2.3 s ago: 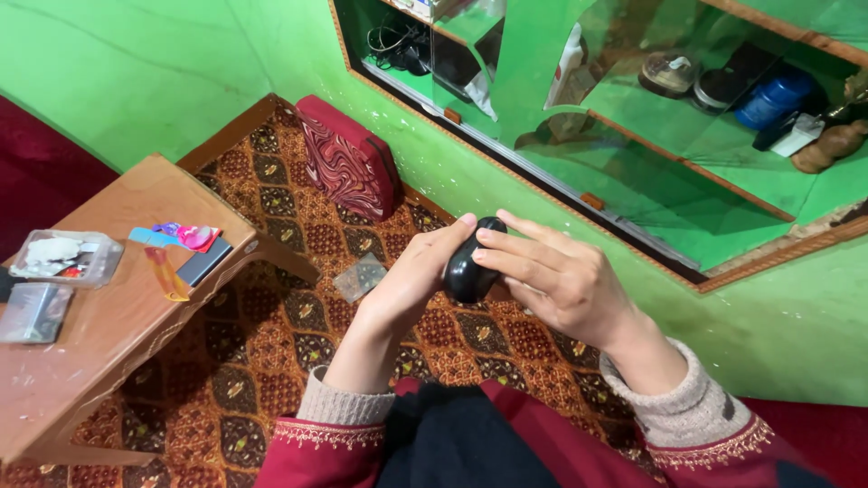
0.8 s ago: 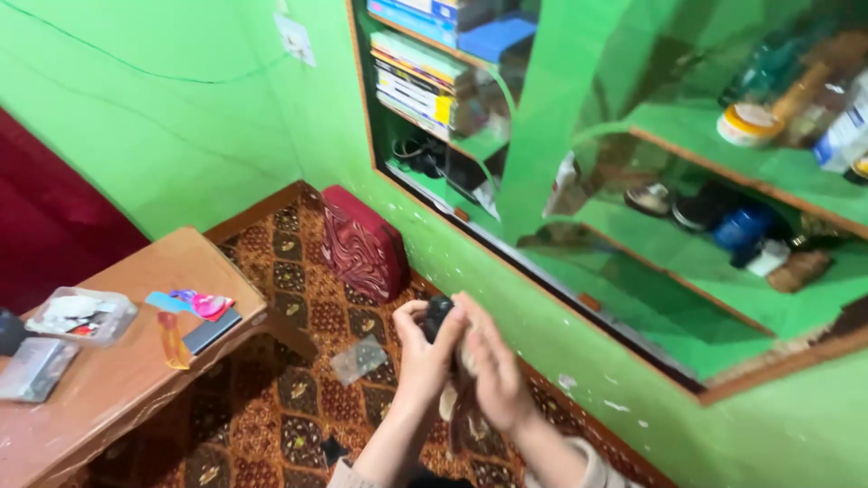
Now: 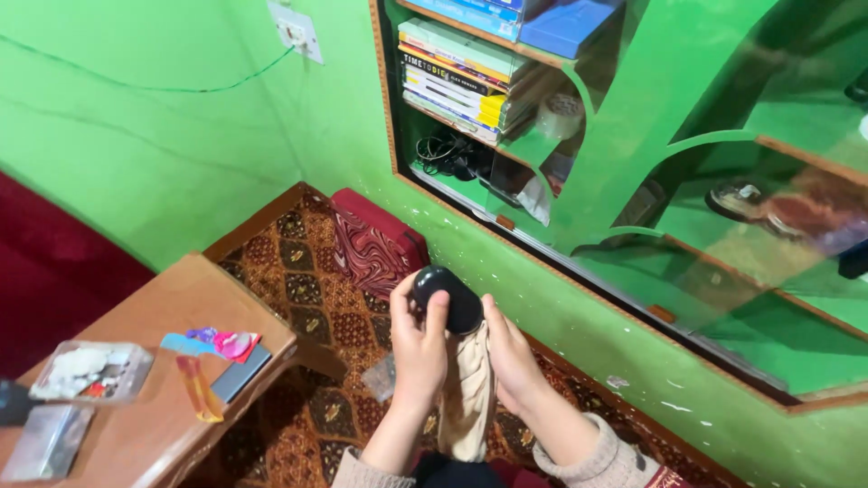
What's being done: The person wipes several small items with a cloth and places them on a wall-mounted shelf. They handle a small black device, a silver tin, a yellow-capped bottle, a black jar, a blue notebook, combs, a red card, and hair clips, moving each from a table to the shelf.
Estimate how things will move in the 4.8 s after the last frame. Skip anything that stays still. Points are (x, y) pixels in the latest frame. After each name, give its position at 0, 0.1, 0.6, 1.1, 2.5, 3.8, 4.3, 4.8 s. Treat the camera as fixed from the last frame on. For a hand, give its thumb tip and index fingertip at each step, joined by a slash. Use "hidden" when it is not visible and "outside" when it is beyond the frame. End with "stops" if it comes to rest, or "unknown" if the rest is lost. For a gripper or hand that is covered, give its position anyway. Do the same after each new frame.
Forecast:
glossy black oval case: (446, 298) (436, 289) (417, 252) (615, 277) outside stops
cream cloth: (465, 393) (459, 382) (447, 336) (619, 357) (670, 345) (402, 426) (361, 457) (294, 398)
small black pouch: hidden hidden hidden hidden hidden (373, 471) (345, 469) (264, 413)
left hand: (439, 297)/(425, 275) (440, 298)/(423, 270) (422, 283)/(413, 262) (594, 298)/(594, 252) (498, 323)/(500, 313) outside outside (252, 424)/(272, 407)
right hand: (487, 299)/(476, 299) (467, 291)/(440, 305) (435, 269)/(430, 254) (629, 307)/(627, 287) (714, 307)/(703, 318) (381, 464)/(374, 462) (354, 459)/(359, 460) (249, 448)/(235, 419)

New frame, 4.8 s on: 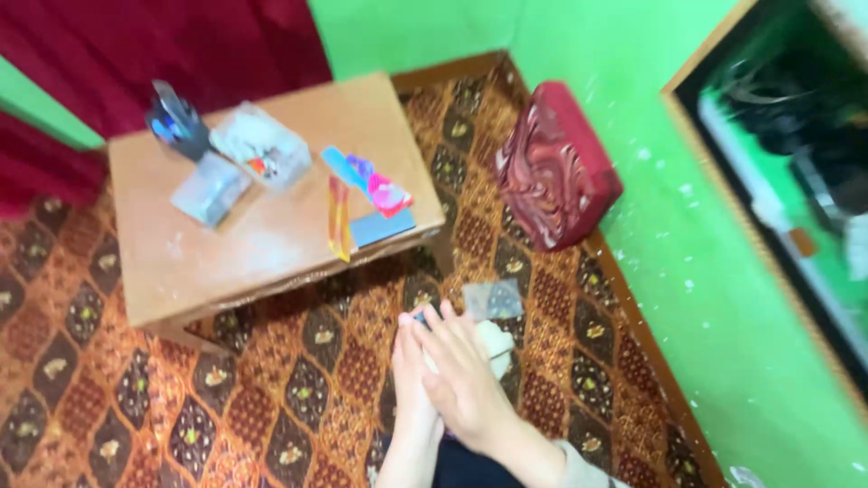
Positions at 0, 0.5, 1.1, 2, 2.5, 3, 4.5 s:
cream cloth: (494, 348) (739, 402) outside outside outside outside outside
small black pouch: (423, 316) (632, 331) outside outside outside outside outside
left hand: (413, 325)/(432, 314) (588, 307)/(620, 294) outside outside outside outside outside
right hand: (428, 377)/(415, 324) (694, 399)/(703, 322) outside outside outside outside outside

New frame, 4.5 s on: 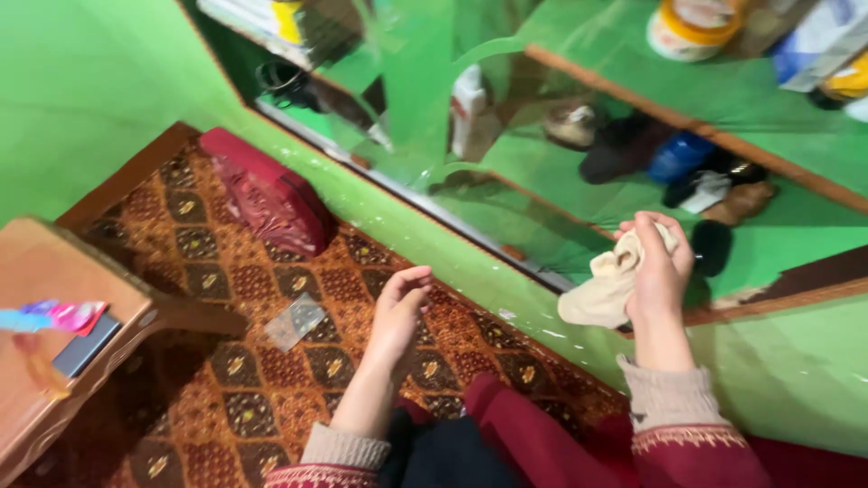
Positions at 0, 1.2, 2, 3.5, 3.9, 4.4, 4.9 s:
cream cloth: (613, 282) outside outside (102, 294) (62, 292) outside outside
slim blue-grey power bank: (85, 346) (85, 346) hidden (115, 349) (6, 331) outside outside
left hand: (427, 294)/(429, 272) outside outside (113, 376)/(104, 359) (20, 364)/(8, 363) outside outside
right hand: (640, 217)/(644, 214) outside outside (81, 287)/(120, 283) (35, 281)/(81, 281) outside outside

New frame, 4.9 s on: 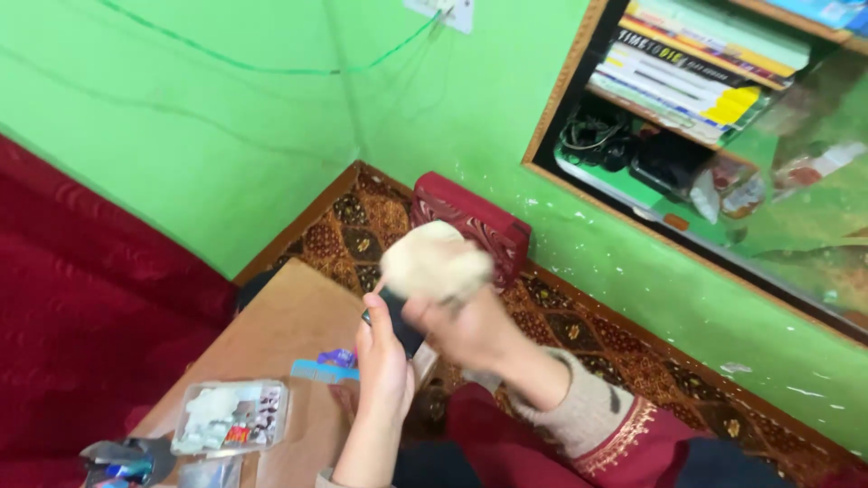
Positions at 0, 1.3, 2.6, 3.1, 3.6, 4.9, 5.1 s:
cream cloth: (434, 263) (619, 211) (714, 207) (572, 266) (605, 297) (588, 285) (580, 284)
slim blue-grey power bank: (399, 320) (566, 259) (626, 252) (594, 357) (545, 238) (517, 236) (536, 213)
left hand: (368, 300)/(391, 278) (539, 245)/(541, 217) (602, 270)/(580, 244) (592, 255)/(567, 235) (542, 255)/(551, 267) (555, 220)/(479, 212) (530, 207)/(541, 200)
right hand: (407, 301)/(398, 283) (600, 244)/(605, 197) (698, 211)/(658, 212) (584, 294)/(564, 250) (609, 307)/(584, 273) (578, 293)/(570, 265) (578, 289)/(555, 257)

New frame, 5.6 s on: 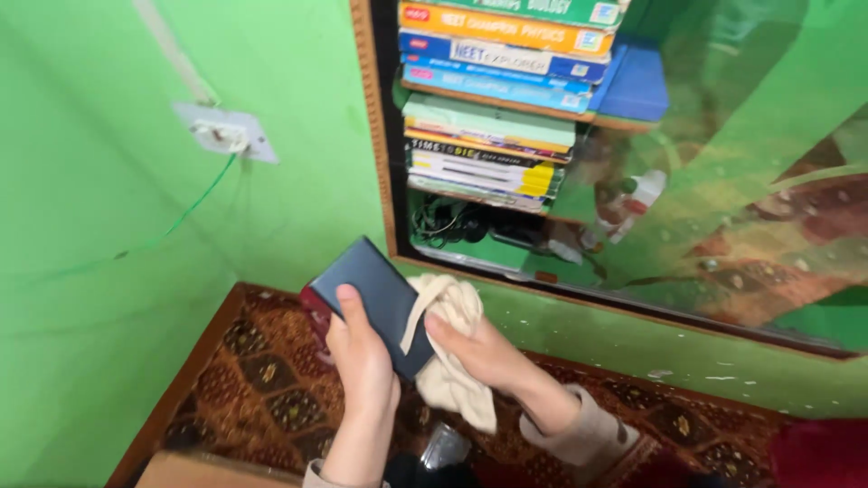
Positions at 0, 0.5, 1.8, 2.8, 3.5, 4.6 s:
cream cloth: (454, 346) (565, 307) (626, 222) (633, 191) (584, 237) outside
slim blue-grey power bank: (378, 305) (535, 242) (623, 131) (620, 66) stops
left hand: (347, 292)/(369, 283) (509, 185)/(520, 189) (646, 112)/(653, 75) (600, 138)/(609, 104) (548, 205)/(539, 201) outside
right hand: (430, 319)/(416, 301) (557, 285)/(553, 272) (614, 197)/(597, 193) (620, 167)/(624, 160) (576, 212)/(558, 216) outside

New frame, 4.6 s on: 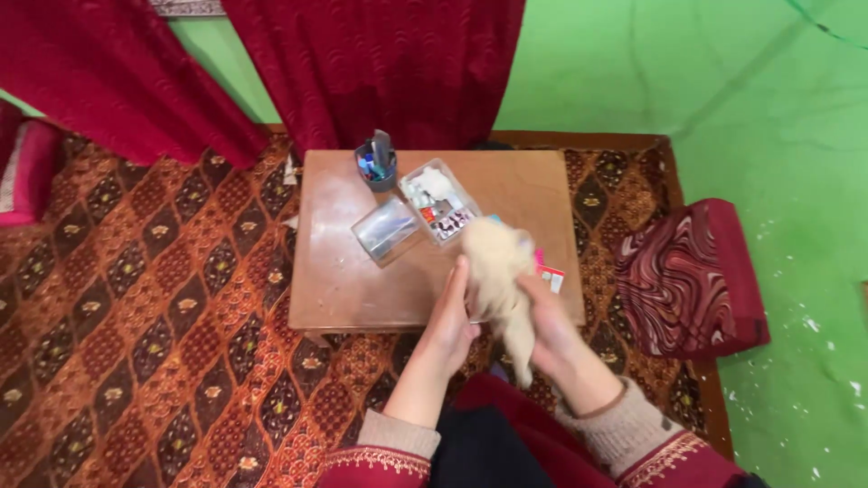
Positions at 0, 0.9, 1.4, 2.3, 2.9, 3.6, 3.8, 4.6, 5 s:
cream cloth: (499, 278) (508, 243) (448, 272) (455, 265) (455, 265) hidden hidden hidden hidden
pink and yellow comb: hidden hidden (490, 273) (528, 264) (742, 487) outside outside outside outside
left hand: (468, 253)/(474, 255) (466, 252)/(455, 256) (443, 282)/(434, 263) (523, 294)/(517, 288) (688, 484)/(688, 487) outside outside outside outside
right hand: (510, 269)/(496, 261) (506, 233)/(512, 235) (485, 305)/(508, 296) (521, 291)/(530, 272) outside outside outside outside outside

